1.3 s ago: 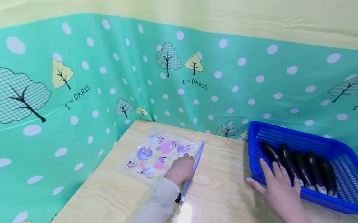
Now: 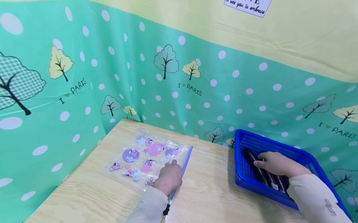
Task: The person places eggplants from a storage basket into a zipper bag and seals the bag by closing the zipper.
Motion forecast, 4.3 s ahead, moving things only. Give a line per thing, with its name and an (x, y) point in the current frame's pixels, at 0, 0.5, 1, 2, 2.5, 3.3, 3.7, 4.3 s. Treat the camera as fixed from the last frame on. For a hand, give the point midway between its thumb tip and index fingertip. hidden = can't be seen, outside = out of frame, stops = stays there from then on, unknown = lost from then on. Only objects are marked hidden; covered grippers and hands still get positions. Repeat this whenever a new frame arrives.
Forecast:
dark purple eggplant: (255, 165) (254, 163) (252, 165) (252, 154) (252, 149) (255, 141) (252, 139) (208, 163)
left hand: (175, 181) (175, 180) (175, 180) (175, 181) (176, 180) (177, 175) (177, 173) (175, 168)
right hand: (255, 162) (258, 174) (255, 175) unknown

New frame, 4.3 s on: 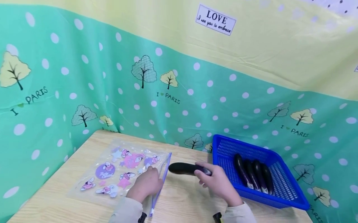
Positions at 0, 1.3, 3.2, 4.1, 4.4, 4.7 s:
dark purple eggplant: (189, 169) (170, 167) (141, 153) stops
right hand: (192, 168) (173, 170) (153, 165) (179, 160) (204, 151) (223, 156)

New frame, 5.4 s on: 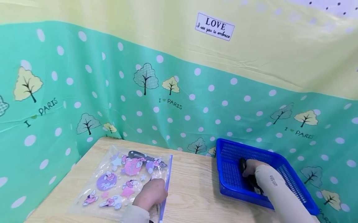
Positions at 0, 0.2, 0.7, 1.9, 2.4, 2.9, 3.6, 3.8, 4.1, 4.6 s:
dark purple eggplant: (244, 168) (244, 169) (238, 171) (230, 157) (231, 156) (234, 146) (197, 172) (187, 182) (177, 183) (168, 178)
right hand: (245, 175) (245, 174) (242, 182) (229, 156) (230, 155) (235, 146) (201, 172) (191, 181) (180, 184) (171, 180)

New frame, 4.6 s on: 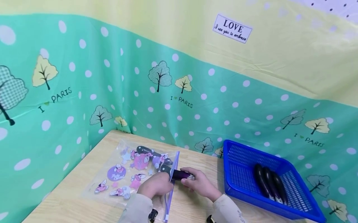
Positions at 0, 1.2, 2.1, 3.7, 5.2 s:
dark purple eggplant: (177, 174) (159, 165) (153, 162) stops
dark purple eggplant: (261, 181) (261, 181) (261, 181) hidden (238, 156)
right hand: (179, 177) (161, 170) (175, 167) (256, 175) (238, 151)

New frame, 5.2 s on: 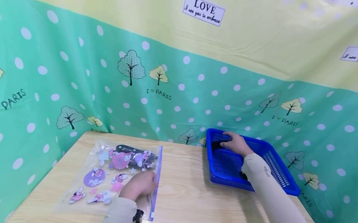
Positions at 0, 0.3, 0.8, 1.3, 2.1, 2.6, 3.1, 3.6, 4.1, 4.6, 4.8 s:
dark purple eggplant: (221, 145) (220, 141) (219, 146) (219, 148) (223, 138) (223, 140) (211, 150) (192, 167) (171, 182) (163, 183) (158, 181)
right hand: (221, 140) (221, 142) (219, 145) (220, 147) (225, 138) (226, 140) (215, 150) (196, 165) (176, 182) (168, 184) (164, 183)

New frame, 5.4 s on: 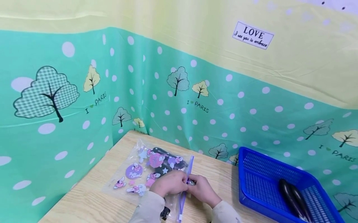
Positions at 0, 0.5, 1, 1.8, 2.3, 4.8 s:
dark purple eggplant: (172, 173) (166, 170) (166, 169) (162, 170) stops
dark purple eggplant: (290, 198) (290, 198) (290, 198) (290, 198) (290, 198) (260, 178)
left hand: (183, 190) (180, 188) (181, 188) (182, 188) (183, 189) (178, 198)
right hand: (180, 186) (182, 187) (183, 186) (188, 179) (226, 168) (268, 185)

